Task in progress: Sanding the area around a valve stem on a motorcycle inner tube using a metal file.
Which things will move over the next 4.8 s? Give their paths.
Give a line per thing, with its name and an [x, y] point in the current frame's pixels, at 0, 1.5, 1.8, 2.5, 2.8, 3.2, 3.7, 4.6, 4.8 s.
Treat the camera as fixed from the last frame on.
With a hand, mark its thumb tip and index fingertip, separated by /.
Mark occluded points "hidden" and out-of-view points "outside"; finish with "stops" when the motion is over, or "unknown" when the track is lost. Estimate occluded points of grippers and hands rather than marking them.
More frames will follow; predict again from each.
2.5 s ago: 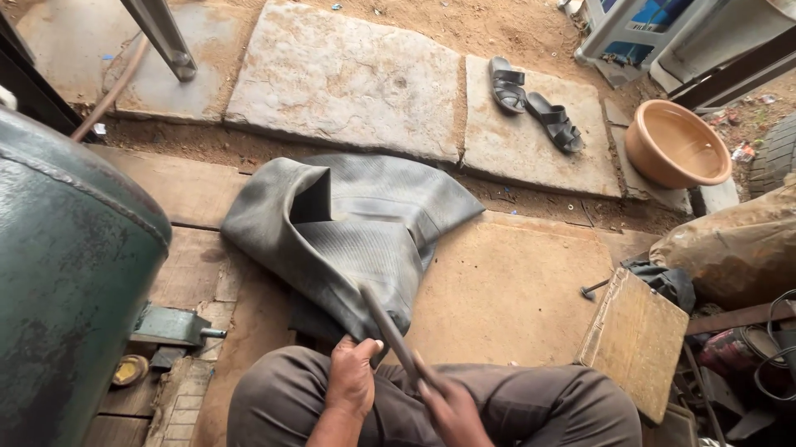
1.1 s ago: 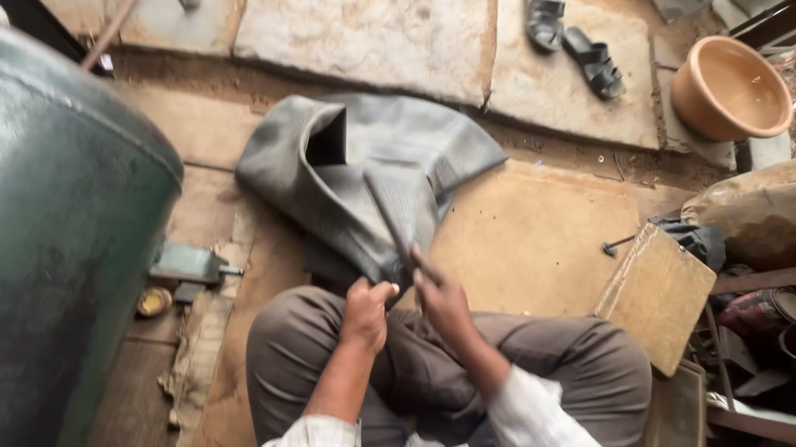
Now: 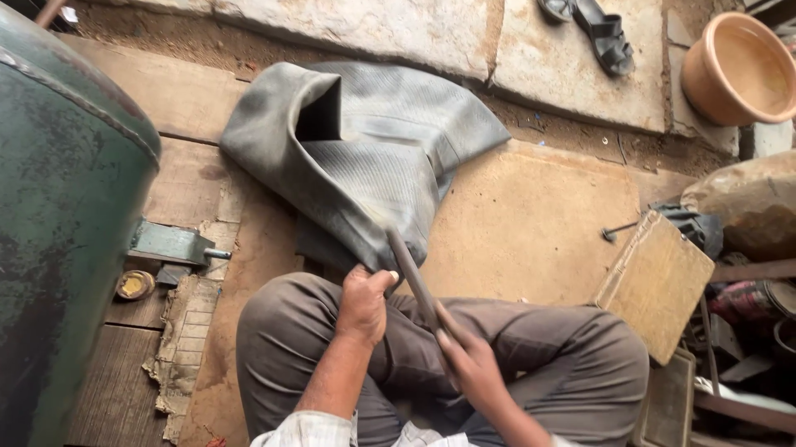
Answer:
metal file: [418, 289] [417, 209] [423, 304] [417, 280] [422, 236] [397, 222] [411, 268] [417, 227] [423, 294]
right hand: [442, 342]/[439, 312] [429, 269]/[432, 242] [443, 350]/[440, 318] [436, 329]/[435, 299] [444, 292]/[443, 262] [414, 284]/[415, 256] [428, 325]/[426, 294] [435, 290]/[436, 262] [448, 339]/[446, 311]

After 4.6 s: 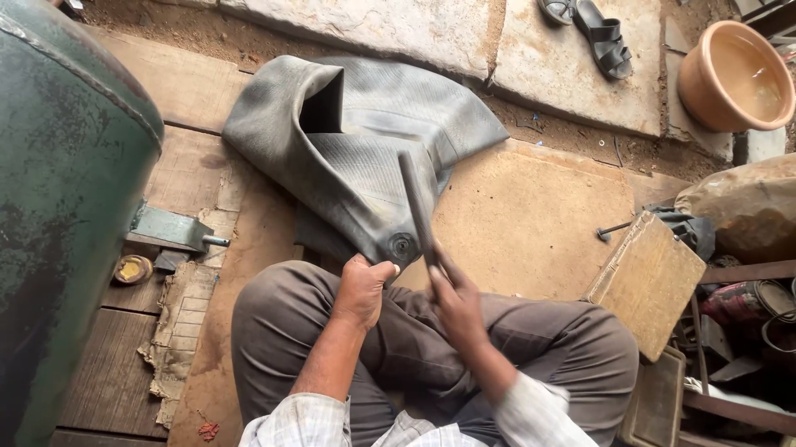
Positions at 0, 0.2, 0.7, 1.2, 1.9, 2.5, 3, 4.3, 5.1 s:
metal file: [418, 214] [421, 281] [426, 246] [413, 205] [420, 230] [405, 215] [377, 191] [396, 188] [427, 270]
right hand: [434, 277]/[435, 249] [446, 326]/[444, 298] [447, 296]/[444, 269] [434, 268]/[436, 240] [451, 278]/[446, 249] [440, 266]/[435, 238] [413, 253]/[410, 227] [420, 249]/[420, 220] [450, 313]/[447, 285]

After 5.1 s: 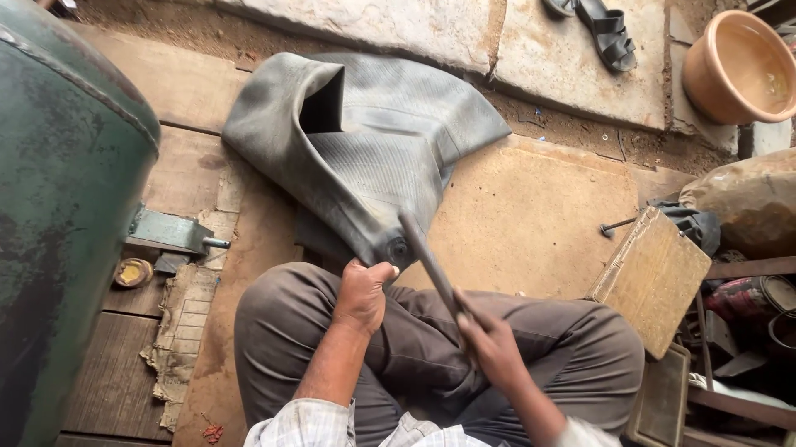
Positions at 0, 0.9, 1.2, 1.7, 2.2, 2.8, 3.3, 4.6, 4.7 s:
metal file: [434, 273] [402, 222] [429, 268] [420, 213] [403, 189] [442, 258] [428, 260] [583, 270] [421, 259]
left hand: [394, 269]/[395, 257] [395, 270]/[399, 266] [395, 272]/[399, 265] [395, 271]/[401, 261] [398, 271]/[404, 264] [393, 259]/[396, 246] [374, 232]/[382, 238] [378, 218]/[391, 224] [373, 217]/[391, 222]
right hand: [459, 316]/[454, 288] [419, 277]/[420, 249] [447, 317]/[444, 289] [435, 271]/[440, 243] [420, 252]/[422, 226] [451, 315]/[434, 312] [442, 306]/[429, 308] [504, 294]/[481, 284] [458, 296]/[445, 307]

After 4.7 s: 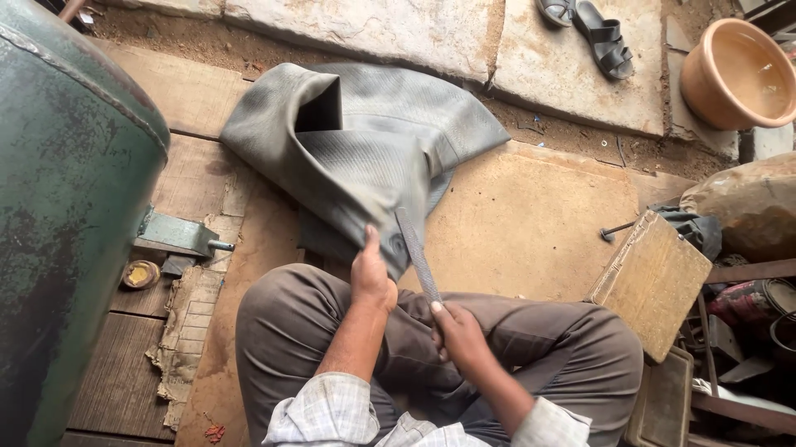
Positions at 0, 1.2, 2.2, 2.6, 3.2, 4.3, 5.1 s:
metal file: [419, 263] [441, 271] [426, 255] [428, 283] [424, 272] [473, 268] [427, 233]
left hand: [372, 223]/[391, 228] [385, 222]/[397, 230] [382, 232]/[395, 247] [382, 231]/[401, 245] [387, 232]/[399, 240] [386, 229]/[396, 231] [386, 229]/[389, 233]
right hand: [456, 301]/[443, 311] [429, 310]/[440, 327] [433, 308]/[428, 292] [438, 335]/[443, 298] [444, 316]/[445, 282] [473, 270]/[463, 268] [433, 277]/[431, 285]

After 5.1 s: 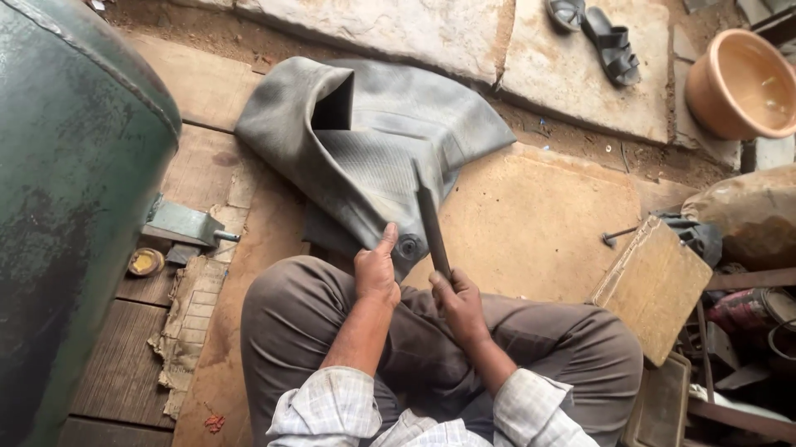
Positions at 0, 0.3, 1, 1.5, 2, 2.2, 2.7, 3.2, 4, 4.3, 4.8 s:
metal file: [432, 230] [402, 182] [381, 185] [405, 208] [414, 233] [377, 196] [390, 187] [402, 210] [403, 230] [408, 216] [418, 239]
left hand: [391, 224]/[393, 228] [387, 223]/[395, 231] [385, 227]/[395, 230] [380, 228]/[390, 233] [380, 226]/[390, 232] [380, 227]/[391, 234] [379, 227]/[387, 244] [377, 226]/[389, 243] stops
right hand: [436, 274]/[433, 281] [433, 232]/[432, 219] [410, 241]/[414, 212] [428, 263]/[432, 235] [436, 283]/[438, 256] [411, 247]/[412, 219] [418, 246]/[420, 220] [424, 268]/[428, 241] [419, 279]/[422, 251] [421, 275]/[427, 246] [426, 296]/[434, 267]

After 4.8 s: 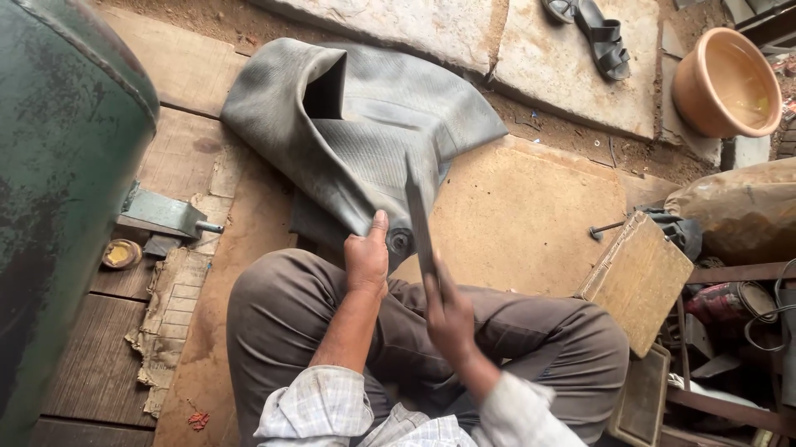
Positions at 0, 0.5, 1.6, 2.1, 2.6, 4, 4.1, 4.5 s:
metal file: [419, 223] [419, 238] [421, 246] [415, 248] [414, 246] [432, 201] [436, 200] [430, 182]
grey rubber inner tube: [362, 133] [362, 130] [364, 128] [364, 126] [361, 127] [378, 119] stops
left hand: [382, 212]/[393, 226] [383, 211]/[391, 237] [388, 212]/[393, 244] [381, 212]/[389, 238] [378, 213]/[391, 232] [399, 207]/[403, 212] stops
right hand: [426, 283]/[434, 253] [424, 297]/[432, 266] [427, 295]/[439, 263] [420, 301]/[430, 267] [416, 299]/[429, 264] [434, 267]/[440, 248] [434, 261]/[438, 246] [429, 229]/[443, 197]

